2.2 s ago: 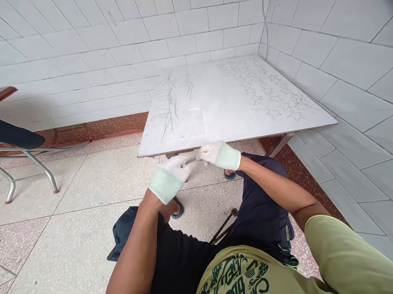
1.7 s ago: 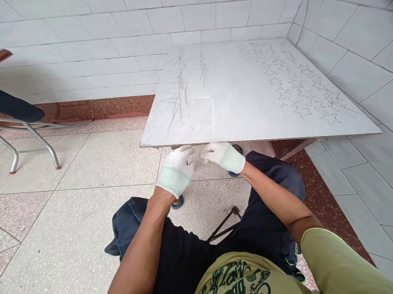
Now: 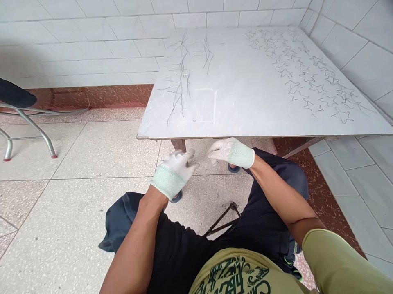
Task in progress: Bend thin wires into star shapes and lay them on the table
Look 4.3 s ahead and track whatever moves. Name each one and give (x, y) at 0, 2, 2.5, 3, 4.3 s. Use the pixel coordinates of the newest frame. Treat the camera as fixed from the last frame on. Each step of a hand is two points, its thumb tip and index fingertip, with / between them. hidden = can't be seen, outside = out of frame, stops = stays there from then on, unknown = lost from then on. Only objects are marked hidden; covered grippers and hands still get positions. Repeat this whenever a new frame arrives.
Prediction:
right hand: (211, 157)/(211, 162) (201, 154)/(208, 159) (203, 151)/(212, 158) (199, 157)/(197, 155) (206, 158)/(199, 160)

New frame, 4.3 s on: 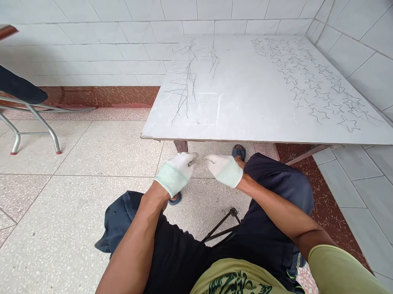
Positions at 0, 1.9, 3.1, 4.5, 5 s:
thin bent wire: (201, 159) (201, 163) (199, 164) (205, 170) (206, 171)
right hand: (208, 161)/(201, 162) (205, 166)/(198, 167) (215, 165)/(213, 166) (214, 159)/(213, 156) (214, 168)/(214, 171)

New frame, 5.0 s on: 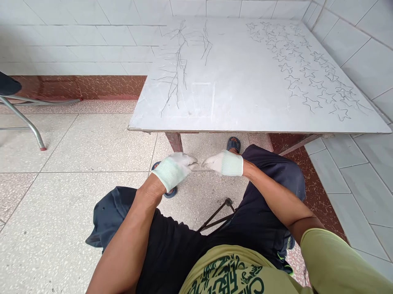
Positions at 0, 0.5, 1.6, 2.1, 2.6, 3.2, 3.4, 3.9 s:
thin bent wire: (200, 164) (192, 157) (196, 158) (193, 157) (193, 159) (192, 163) (192, 164) (196, 166)
right hand: (207, 161)/(207, 163) (202, 162)/(197, 162) (203, 158)/(198, 159) (198, 161)/(193, 163) (196, 160)/(194, 168) (202, 172)/(205, 175) (203, 172)/(207, 175) (205, 172)/(210, 174)

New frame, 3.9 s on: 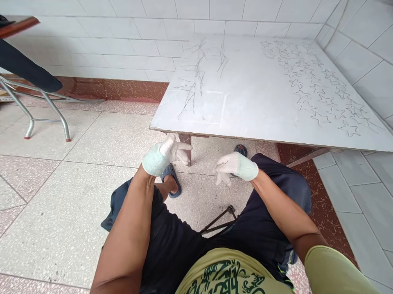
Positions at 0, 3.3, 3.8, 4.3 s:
thin bent wire: (206, 166) (221, 69) stops
thin wire star: hidden (251, 66) (244, 112) (235, 132)
right hand: (214, 172)/(217, 175) (247, 61)/(252, 67) (240, 130)/(243, 123) (237, 140)/(234, 140)

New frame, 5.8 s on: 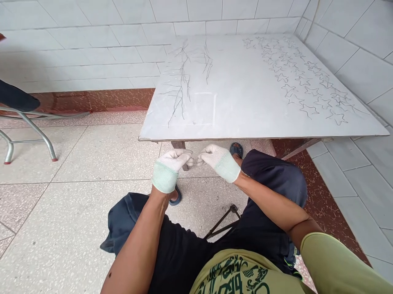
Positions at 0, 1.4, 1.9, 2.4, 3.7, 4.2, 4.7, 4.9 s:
thin wire star: (195, 159) (203, 164) (203, 164) (203, 167) (205, 160) (205, 160) (204, 159) (201, 159)
right hand: (197, 156)/(198, 158) (207, 165)/(209, 170) (215, 162)/(215, 167) (208, 166)/(207, 169) (211, 155)/(208, 161) (211, 154)/(209, 158) (205, 160)/(200, 160) (201, 160)/(197, 161)

